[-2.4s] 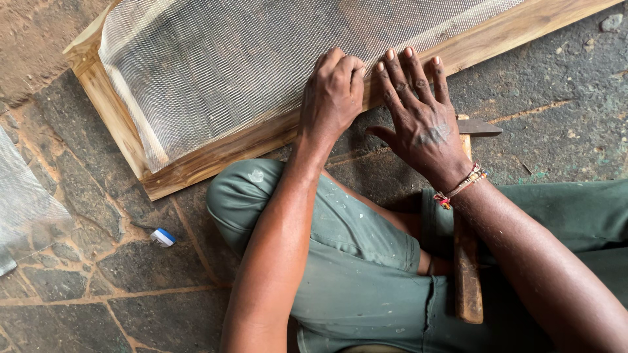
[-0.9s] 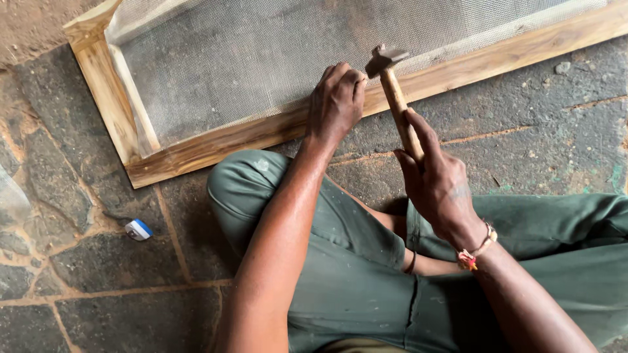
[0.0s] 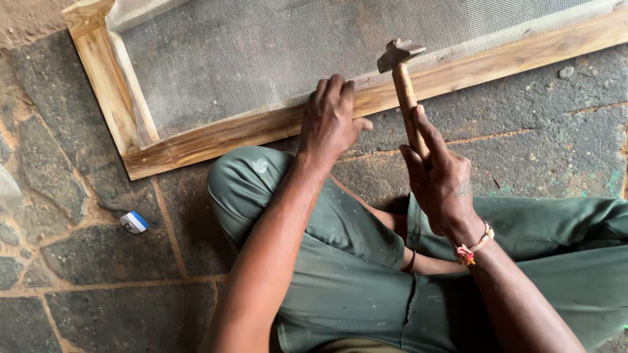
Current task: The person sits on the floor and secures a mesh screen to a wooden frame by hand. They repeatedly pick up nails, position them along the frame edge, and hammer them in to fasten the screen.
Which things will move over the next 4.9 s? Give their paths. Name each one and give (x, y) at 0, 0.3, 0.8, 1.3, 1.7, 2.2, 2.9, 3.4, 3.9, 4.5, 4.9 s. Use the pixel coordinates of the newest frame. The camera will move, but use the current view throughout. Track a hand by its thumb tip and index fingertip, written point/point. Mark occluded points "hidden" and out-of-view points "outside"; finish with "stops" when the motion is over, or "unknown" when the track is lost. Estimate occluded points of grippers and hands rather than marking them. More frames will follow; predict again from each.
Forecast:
wooden-handled hammer: (413, 123) (416, 113) (411, 123) (405, 133) (403, 133) (405, 136) (438, 213) stops
wooden frame with mesh screen: (294, 54) (294, 54) (294, 54) (294, 54) (294, 54) (294, 54) (332, 31) (367, 18) (413, 14) (479, 8) (479, 8)
left hand: (362, 116)/(348, 85) (354, 110)/(352, 95) (354, 110)/(351, 96) (358, 113)/(351, 100) (349, 105)/(348, 97) (353, 99)/(349, 103) (143, 118)/(129, 118) (166, 83)/(144, 79) unknown
right hand: (404, 151)/(419, 108) (404, 146)/(420, 107) (403, 149)/(415, 107) (399, 152)/(413, 114) (403, 155)/(403, 117) (404, 155)/(403, 117) outside outside outside outside outside

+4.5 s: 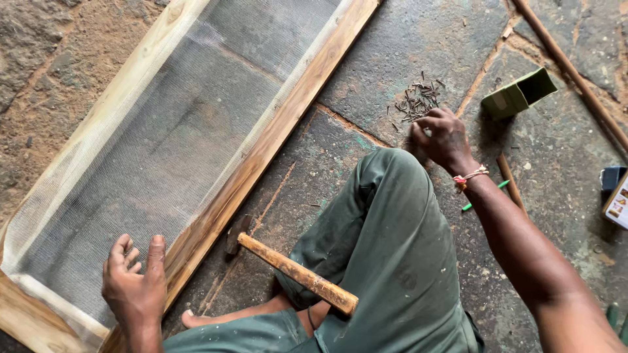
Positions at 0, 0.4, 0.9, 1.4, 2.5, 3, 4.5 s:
wooden-handled hammer: (290, 269) (290, 269) (290, 269) (290, 269) (290, 269) (290, 269) (251, 210)
small nail: hidden (424, 119) (292, 208) (254, 218) (219, 185) stops
left hand: (160, 237)/(124, 236) (156, 237)/(126, 236) (263, 235)/(255, 217) (247, 230)/(245, 219) (217, 189)/(217, 187) (216, 189)/(217, 187) (218, 185)/(206, 176)
right hand: (415, 125)/(419, 126) (427, 113)/(424, 115) (303, 207)/(302, 199) (264, 220)/(260, 209) (238, 214)/(223, 177) (238, 216)/(223, 178) (276, 237)/(262, 202)

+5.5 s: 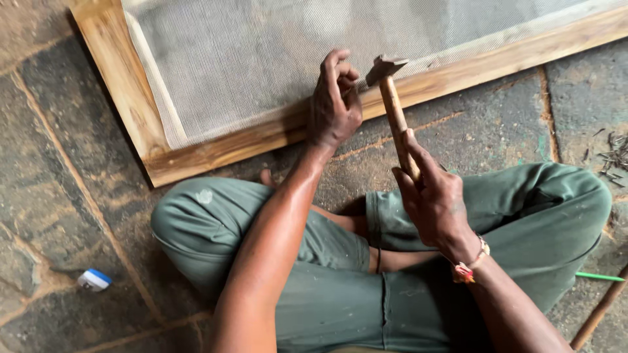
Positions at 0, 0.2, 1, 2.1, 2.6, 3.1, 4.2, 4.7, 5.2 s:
wooden-handled hammer: (401, 135) (411, 132) (406, 145) (408, 159) (412, 228) stops
wooden frame with mesh screen: (319, 54) (319, 54) (319, 54) (319, 54) (327, 40) (330, 34) (340, 27) (335, 29) (360, 17)
left hand: (349, 85)/(343, 50) (351, 86)/(346, 53) (344, 94)/(342, 52) (330, 77)/(331, 45) unknown
right hand: (399, 169)/(415, 133) (401, 170)/(418, 131) (404, 173)/(420, 128) (400, 189)/(412, 151) (531, 202)/(530, 196) (608, 175)/(608, 172) (609, 176)/(609, 173) (603, 170)/(605, 167) (607, 172)/(613, 172)

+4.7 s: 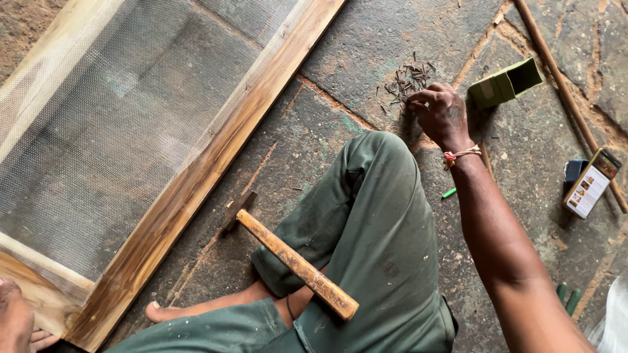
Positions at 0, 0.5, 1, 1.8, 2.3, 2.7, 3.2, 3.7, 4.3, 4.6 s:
wooden frame with mesh screen: (132, 147) (146, 126) (130, 137) (125, 138) (54, 209) stops
small nail: hidden hidden hidden hidden (398, 103) (407, 96) (243, 193) (245, 195) (210, 185) (169, 166)
left hand: (20, 271)/(43, 308) (6, 273)/(39, 313) (0, 277)/(25, 319) outside/(23, 322) outside (2, 239)/outside (233, 202)/(238, 191) (244, 199)/(250, 196) (209, 187)/(213, 192) (164, 166)/(166, 172)
right hand: (411, 104)/(410, 101) (413, 104)/(416, 101) (421, 98)/(419, 98) (411, 96)/(418, 95) (410, 98)/(415, 98) (409, 93)/(411, 79) (260, 193)/(251, 183) (264, 187)/(259, 180) (281, 182)/(273, 172) (274, 191)/(271, 178)

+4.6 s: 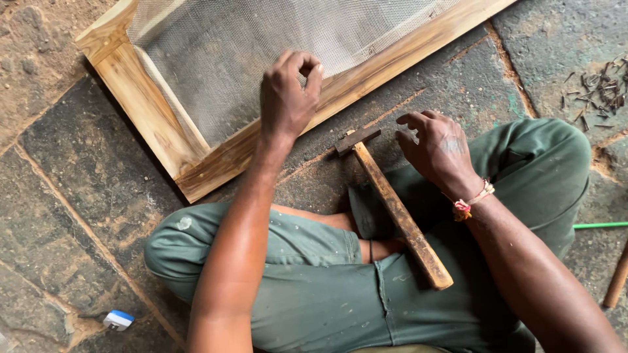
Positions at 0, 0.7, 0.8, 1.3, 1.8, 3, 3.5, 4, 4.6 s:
wooden-handled hammer: (398, 208) (398, 208) (398, 208) (398, 208) (398, 208) (368, 105) (359, 108) (354, 117) (375, 116)
small nail: (321, 67) (322, 78) (323, 77) (323, 78) (323, 78) (325, 78) (311, 82) hidden hidden
left hand: (315, 65)/(313, 72) (321, 78)/(317, 81) (321, 77)/(318, 79) (322, 78)/(317, 82) (317, 78)/(315, 80) (318, 80)/(316, 83) (302, 88)/(304, 76) (304, 95)/(303, 78) (299, 93)/(299, 74)
right hand: (401, 136)/(402, 123) (338, 106)/(338, 65) (339, 106)/(338, 66) (339, 108)/(338, 68) (361, 170)/(381, 143) (366, 135)/(370, 95) (362, 138)/(363, 96) (364, 138)/(364, 104) (366, 137)/(372, 95)

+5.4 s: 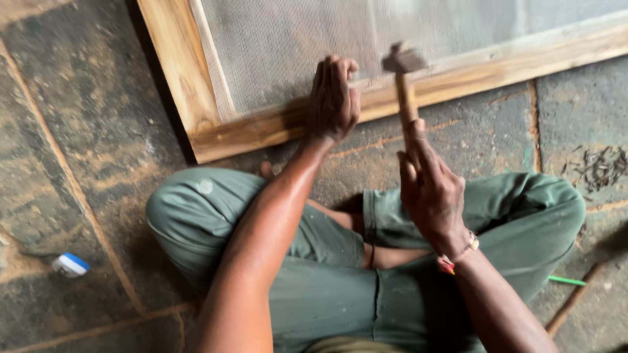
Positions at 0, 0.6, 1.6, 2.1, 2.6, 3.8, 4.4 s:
wooden-handled hammer: (411, 123) (390, 202) (383, 197) (398, 203) (375, 144) stops
small nail: hidden hidden (446, 132) (312, 87) (321, 96) (314, 96) (311, 95)
left hand: (346, 90)/(352, 72) (407, 99)/(415, 96) (441, 132)/(439, 130) (315, 90)/(315, 82) (317, 98)/(319, 95) (310, 95)/(309, 97) (308, 96)/(308, 96)
right hand: (399, 158)/(408, 122) (381, 194)/(384, 163) (377, 193)/(380, 172) (385, 199)/(394, 164) (371, 169)/(381, 133) (368, 169)/(376, 136) (367, 170)/(377, 138)

